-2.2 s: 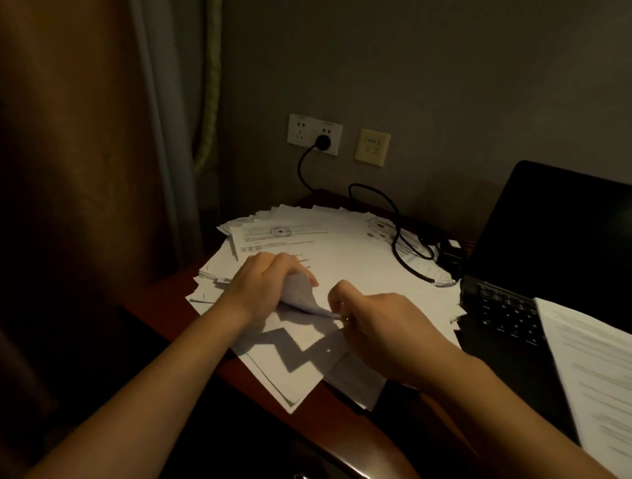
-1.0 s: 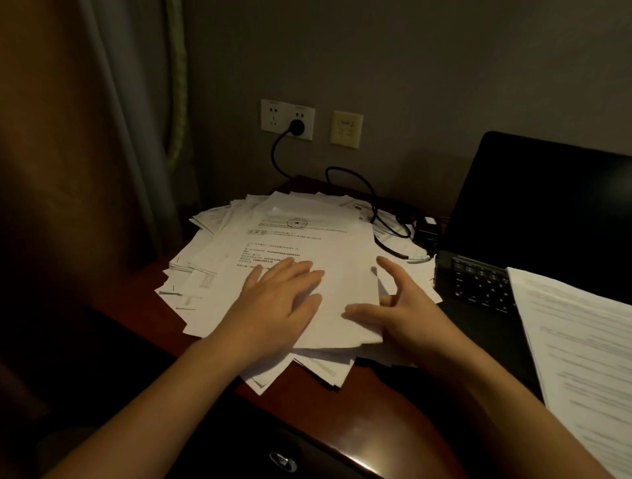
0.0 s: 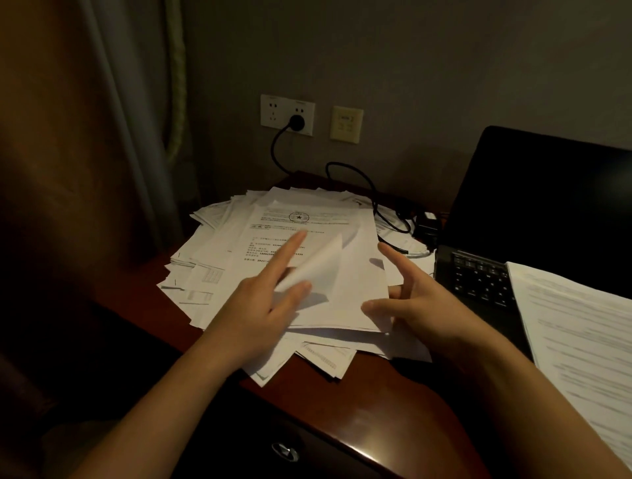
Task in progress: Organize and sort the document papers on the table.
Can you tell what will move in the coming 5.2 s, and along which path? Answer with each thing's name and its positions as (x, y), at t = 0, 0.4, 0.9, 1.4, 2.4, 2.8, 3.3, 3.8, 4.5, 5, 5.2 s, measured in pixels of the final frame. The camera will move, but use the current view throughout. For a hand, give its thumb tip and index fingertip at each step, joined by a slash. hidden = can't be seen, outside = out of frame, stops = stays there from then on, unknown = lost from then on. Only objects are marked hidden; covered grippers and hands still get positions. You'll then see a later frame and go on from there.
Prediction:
papers with round stamp: (308, 262) (305, 260) (313, 263) (311, 262) (309, 266) (343, 281) (357, 264) (392, 161) (386, 205) (544, 271) (620, 339)
left hand: (312, 282)/(309, 229) (303, 286)/(336, 280) (298, 277)/(300, 220) (299, 282)/(312, 233) (314, 299)/(309, 226) (298, 272)/(308, 260) (308, 233)/(302, 208) (308, 172)/(301, 145) (317, 242)/(313, 210) (452, 294)/(438, 226) (535, 329)/(531, 265)
right hand: (363, 307)/(377, 242) (350, 297)/(380, 234) (359, 298)/(380, 234) (361, 293)/(384, 231) (389, 250)/(404, 232) (377, 277)/(389, 241) (402, 261)/(415, 236) (451, 203)/(452, 186) (424, 255)/(430, 228) (599, 313)/(629, 266) outside

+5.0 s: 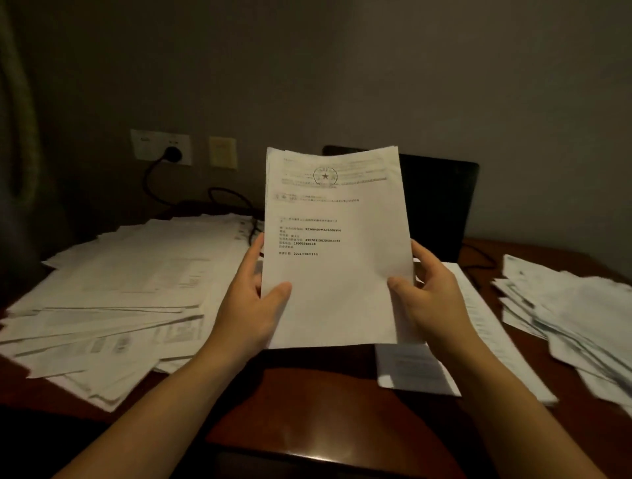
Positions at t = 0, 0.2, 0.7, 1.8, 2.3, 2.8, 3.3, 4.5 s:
papers with round stamp: (338, 249) (419, 290) (475, 326) (378, 285) stops
papers with faint printed table: (138, 269) (138, 269) (138, 269) (138, 269) (156, 275) (183, 276) (249, 274) (203, 327)
left hand: (287, 282)/(266, 228) (351, 295)/(343, 247) (394, 320)/(392, 311) (223, 293)/(213, 268) (180, 313)/(174, 275) (156, 294)/(177, 293) (95, 273)/(94, 249) (49, 278)/(39, 261)
right hand: (389, 273)/(401, 235) (452, 301)/(451, 263) (488, 337)/(482, 313) (280, 303)/(277, 296) (231, 279)/(233, 269) (220, 290)/(225, 249) (283, 284)/(292, 238) (204, 278)/(215, 257)

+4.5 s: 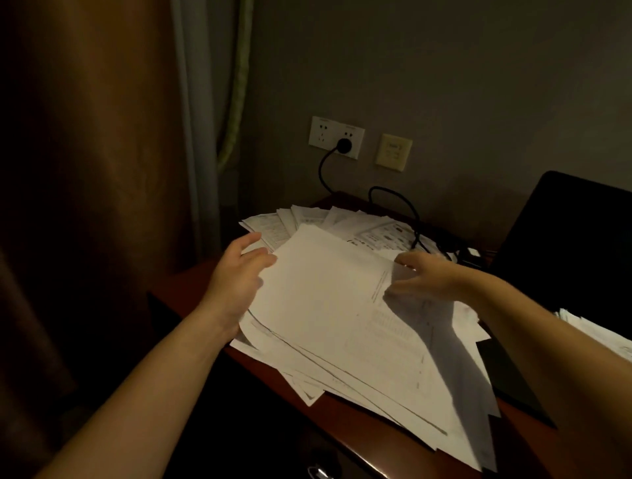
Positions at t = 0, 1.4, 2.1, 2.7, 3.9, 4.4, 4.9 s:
papers with faint printed table: (355, 331) (429, 299) (422, 315) (405, 344) (445, 198) (438, 200) (434, 217)
left hand: (272, 250)/(264, 230) (386, 257)/(399, 261) (376, 278)/(388, 274) (375, 256)/(386, 265) (415, 180)/(412, 174) (410, 209)/(404, 194) (401, 221)/(374, 206)
right hand: (384, 289)/(390, 267) (517, 303)/(513, 307) (505, 327)/(491, 321) (415, 278)/(403, 273) (536, 214)/(545, 199) (498, 233)/(513, 210) (470, 251)/(504, 224)

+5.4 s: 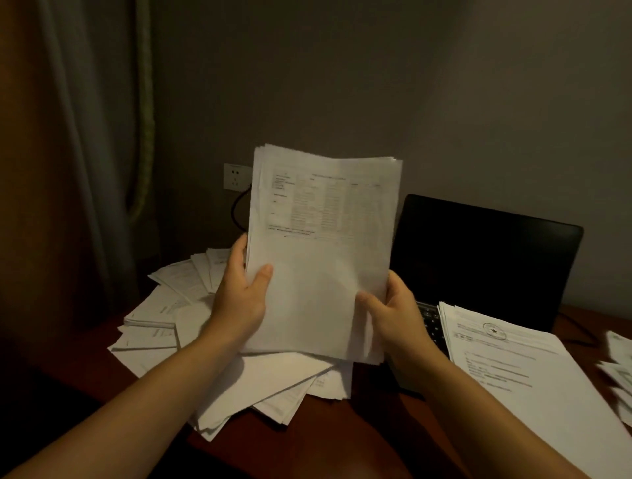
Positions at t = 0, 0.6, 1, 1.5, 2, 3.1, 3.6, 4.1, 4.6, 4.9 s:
papers with faint printed table: (321, 255) (486, 346) (543, 399) (525, 401) (514, 378) stops
bunch of blank, flyer and contract sheets: (257, 375) (257, 375) (257, 375) (257, 375) (257, 375) (254, 343) (276, 345) (278, 340) (286, 337) (292, 341)
left hand: (269, 259)/(256, 231) (433, 333)/(429, 290) (489, 370)/(482, 322) (487, 376)/(473, 353) (460, 376)/(443, 337) (295, 327)/(293, 307) (255, 279)/(244, 266) (258, 280)/(243, 281) (204, 275)/(208, 271) (210, 282)/(216, 281)
right hand: (359, 290)/(361, 269) (570, 377)/(567, 352) outside/(629, 376) (610, 422)/(599, 404) (516, 383)/(506, 368) (327, 337)/(326, 314) (342, 324)/(371, 284) (347, 328)/(374, 280) (363, 326)/(360, 315) (374, 337)/(373, 339)

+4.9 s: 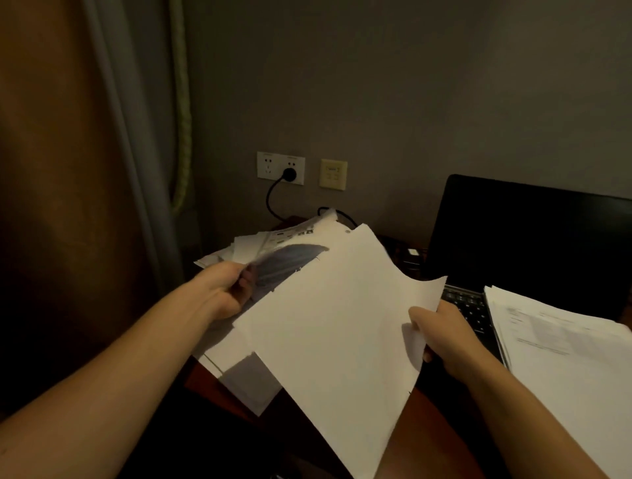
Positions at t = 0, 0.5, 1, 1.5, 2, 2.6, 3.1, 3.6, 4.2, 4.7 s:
bunch of blank, flyer and contract sheets: (336, 326) (337, 319) (352, 323) (357, 306) (359, 300) (362, 279) (360, 316) (356, 269) (345, 216) (343, 245)
left hand: (251, 269)/(258, 268) (285, 285)/(282, 288) (314, 304)/(298, 315) (281, 239)/(255, 233) (292, 243)/(301, 247) (309, 189)/(320, 196) (332, 284)/(328, 250) (318, 237)/(314, 215) (302, 190)/(292, 172) (309, 179)/(295, 163)
right hand: (417, 325)/(416, 326) (416, 303)/(408, 310) (388, 320)/(397, 303) (404, 308)/(406, 298) (412, 301)/(413, 298) (419, 310)/(412, 303) (402, 319)/(398, 307) (403, 300)/(399, 285) (381, 211)/(383, 190) (388, 184)/(390, 170)

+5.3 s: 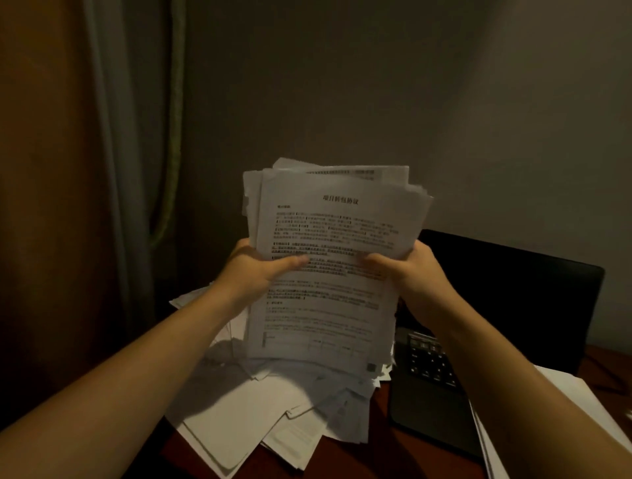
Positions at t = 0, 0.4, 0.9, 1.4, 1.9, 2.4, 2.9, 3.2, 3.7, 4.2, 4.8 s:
bunch of blank, flyer and contract sheets: (326, 272) (333, 272) (333, 304) (399, 339) (553, 444) (556, 463) (535, 433) stops
papers with gray certificate picture: hidden hidden hidden (290, 312) (290, 312) (290, 312) (290, 312) (290, 312) (290, 312) (290, 312) (292, 336)
left hand: (302, 261)/(299, 245) (308, 245)/(288, 215) (304, 294)/(296, 270) (358, 341)/(354, 320) (487, 404)/(482, 364) (517, 434)/(503, 412) (527, 448)/(510, 416) (483, 426)/(471, 394) (316, 379)/(299, 336) (299, 386)/(287, 359) (272, 390)/(289, 371)
right hand: (361, 259)/(362, 239) (351, 297)/(360, 269) (356, 323)/(355, 305) (428, 359)/(425, 345) (614, 448)/outside (611, 458)/(612, 449) (600, 462)/(591, 447) (510, 438)/(502, 419) (339, 379)/(334, 377) (323, 387)/(314, 377) (324, 392)/(316, 400)

